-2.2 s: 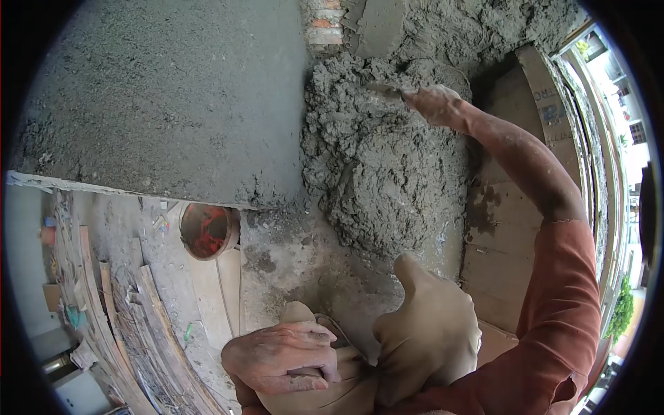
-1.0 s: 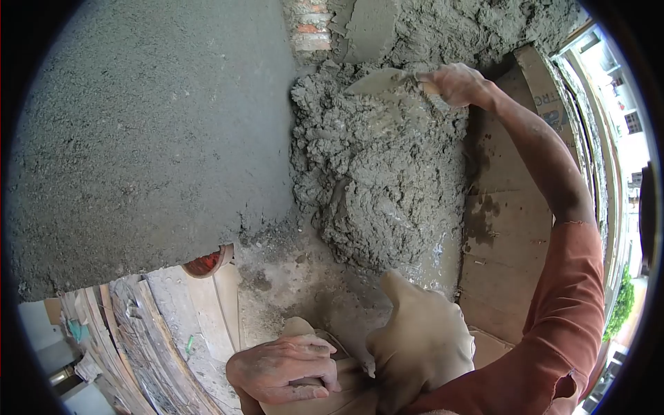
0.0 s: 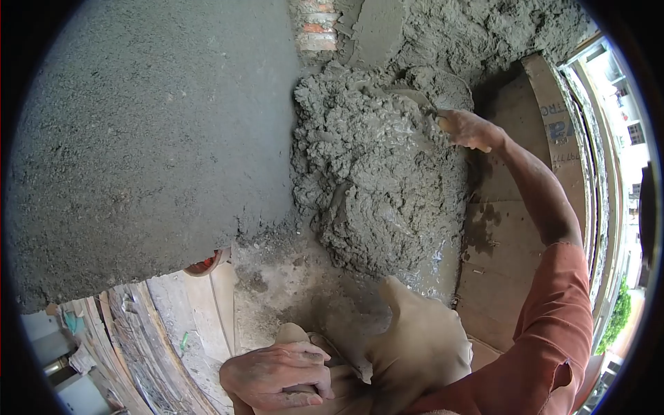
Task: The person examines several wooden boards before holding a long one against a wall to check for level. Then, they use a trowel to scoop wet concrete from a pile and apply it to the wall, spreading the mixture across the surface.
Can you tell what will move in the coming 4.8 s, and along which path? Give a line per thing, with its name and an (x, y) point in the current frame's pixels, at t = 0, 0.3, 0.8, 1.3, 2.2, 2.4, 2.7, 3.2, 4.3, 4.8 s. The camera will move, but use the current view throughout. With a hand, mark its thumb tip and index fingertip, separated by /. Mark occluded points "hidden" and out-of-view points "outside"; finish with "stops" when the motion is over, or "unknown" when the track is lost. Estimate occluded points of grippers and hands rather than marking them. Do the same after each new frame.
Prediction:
metal trowel with wooden handle: (421, 102) (375, 60) (346, 58) (402, 97) (398, 192) (419, 200) (430, 244) (407, 275) (418, 277) (433, 251)
left hand: (319, 404)/(327, 392) (329, 399)/(334, 389) (325, 397)/(329, 388) (312, 414)/(327, 400) outside outside outside outside outside outside/(338, 406)
right hand: (452, 134)/(439, 118) (411, 82)/(408, 75) (387, 55)/(385, 52) (446, 122)/(439, 118) (413, 249)/(426, 236) (442, 245)/(449, 233) (434, 267)/(440, 254) (401, 295)/(405, 284) (435, 320)/(447, 314) (439, 293)/(454, 287)

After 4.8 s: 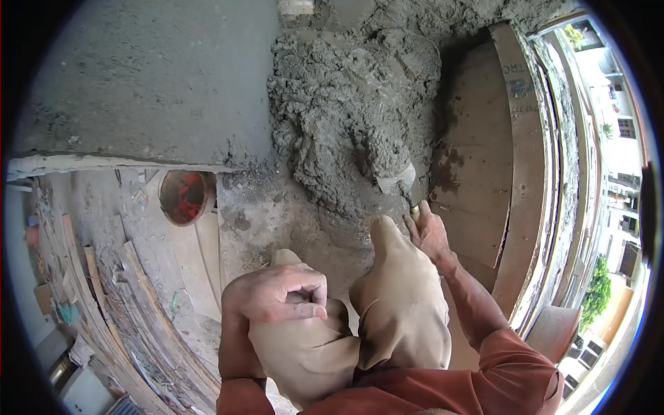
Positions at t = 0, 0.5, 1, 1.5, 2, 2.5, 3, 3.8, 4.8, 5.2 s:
metal trowel with wooden handle: (398, 182) (434, 146) (430, 158) outside (402, 206) (394, 201) (441, 164) outside (398, 169) (473, 132)
left hand: (322, 315)/(315, 308) (352, 404)/(327, 380) (402, 388)/(373, 382) (411, 383)/(389, 387) (382, 402)/(363, 403) outside/(328, 410) outside outside/(367, 414) outside/(302, 412) outside
right hand: (406, 219)/(419, 215) (444, 188)/(459, 182) (468, 170)/(460, 153) outside (404, 244)/(415, 236) (390, 219)/(401, 216) (441, 201)/(459, 200) outside/(390, 3) (389, 202)/(401, 203) (474, 186)/(490, 182)

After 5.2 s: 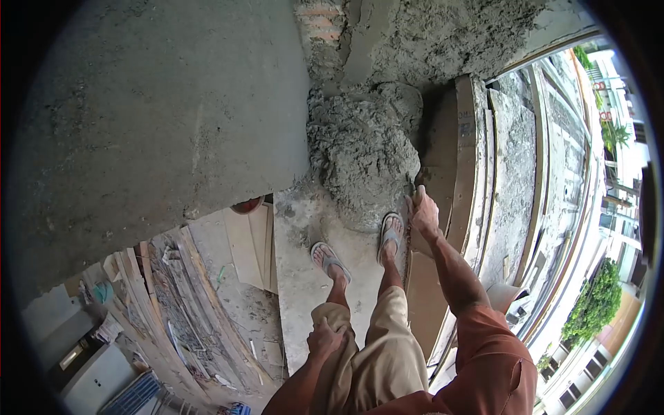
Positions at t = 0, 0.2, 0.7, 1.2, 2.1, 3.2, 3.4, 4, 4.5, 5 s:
metal trowel with wooden handle: (409, 171) (405, 168) (347, 119) (349, 91) (350, 77) (389, 189) (385, 185) (385, 162) (369, 6) (402, 205)
left hand: (346, 328)/(324, 319) (356, 327)/(331, 318) (372, 323)/(356, 320) (380, 320)/(355, 320) (376, 320)/(353, 319) (353, 319)/(332, 314) (351, 320)/(330, 314) (357, 323)/(338, 319) (374, 324)/(350, 321) (358, 322)/(339, 314)
right hand: (407, 197)/(417, 195) (410, 196)/(421, 191) (359, 121)/(368, 123) (357, 97)/(363, 96) (376, 92)/(380, 81) (384, 202)/(392, 199) (380, 196)/(388, 193) (409, 185)/(413, 169) (394, 13)/(397, 16) (392, 215)/(400, 214)

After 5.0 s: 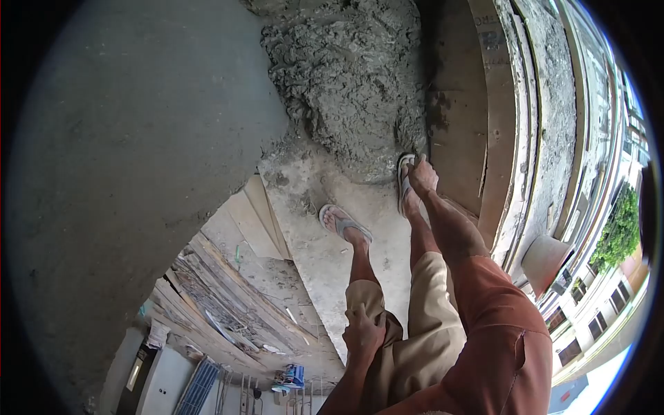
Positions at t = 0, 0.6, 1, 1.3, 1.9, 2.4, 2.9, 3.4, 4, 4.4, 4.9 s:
metal trowel with wooden handle: (419, 145) (405, 118) (399, 123) hidden (421, 161) (369, 156) (430, 178) hidden (423, 114) (370, 122) (505, 120)
left hand: (384, 314)/(360, 306) (374, 319)/(351, 308) (376, 324)/(366, 318) (389, 324)/(379, 319) (375, 326)/(352, 312) (370, 328)/(351, 319) (350, 331)/(340, 323) (382, 332)/(378, 331) (387, 317)/(362, 305) (378, 309)/(357, 298) (362, 334)/(354, 329)
right hand: (408, 161)/(418, 158) (408, 149)/(422, 143) (457, 159)/(465, 125) unknown

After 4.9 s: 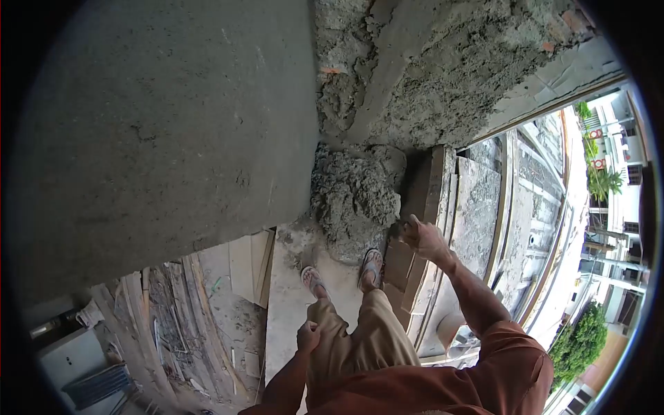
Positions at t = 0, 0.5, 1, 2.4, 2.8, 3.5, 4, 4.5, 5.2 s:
metal trowel with wooden handle: (388, 211) (353, 62) (389, 192) (395, 212) (398, 17) (383, 232) (372, 209) (419, 199) outside
left hand: (320, 327)/(315, 326) (327, 339)/(325, 339) (335, 330)/(316, 325) (314, 328)/(311, 326) (320, 330)/(319, 331) (344, 328)/(322, 318) (338, 327)/(319, 320) (312, 317)/(308, 313) (314, 326)/(313, 328)
right hand: (402, 237)/(412, 227) (383, 69)/(390, 69) (397, 219)/(405, 215) (431, 225)/(437, 213) (432, 20)/(453, 21) (379, 247)/(385, 246) (368, 225)/(375, 225) (452, 229)/(456, 209) (545, 16)/(545, 8)

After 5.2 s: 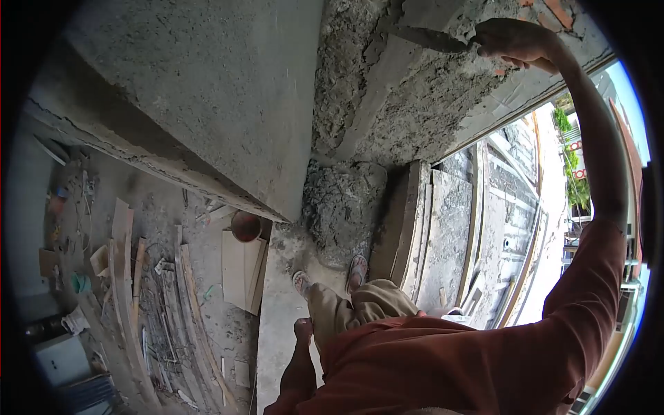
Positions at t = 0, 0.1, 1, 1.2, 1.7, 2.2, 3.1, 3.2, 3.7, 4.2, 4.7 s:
metal trowel with wooden handle: (444, 43) (428, 107) (341, 225) (359, 217) (408, 193) outside (392, 14) (391, 12) (379, 42) (370, 68) (385, 35)
left hand: (310, 318)/(309, 320) (314, 313)/(310, 315) (328, 318)/(310, 314) (322, 319)/(308, 313) (296, 305)/(292, 302) (300, 315)/(296, 313) (299, 318)/(296, 317) (301, 314)/(298, 312) (300, 309)/(297, 307) stops
right hand: (478, 58)/(484, 50) (461, 126)/(459, 113) (342, 240)/(348, 239) (360, 234)/(368, 232) (448, 211)/(450, 199) outside (426, 41)/(434, 34) (435, 42)/(443, 34) (409, 49)/(415, 48) (399, 81)/(401, 75) (434, 57)/(441, 47)

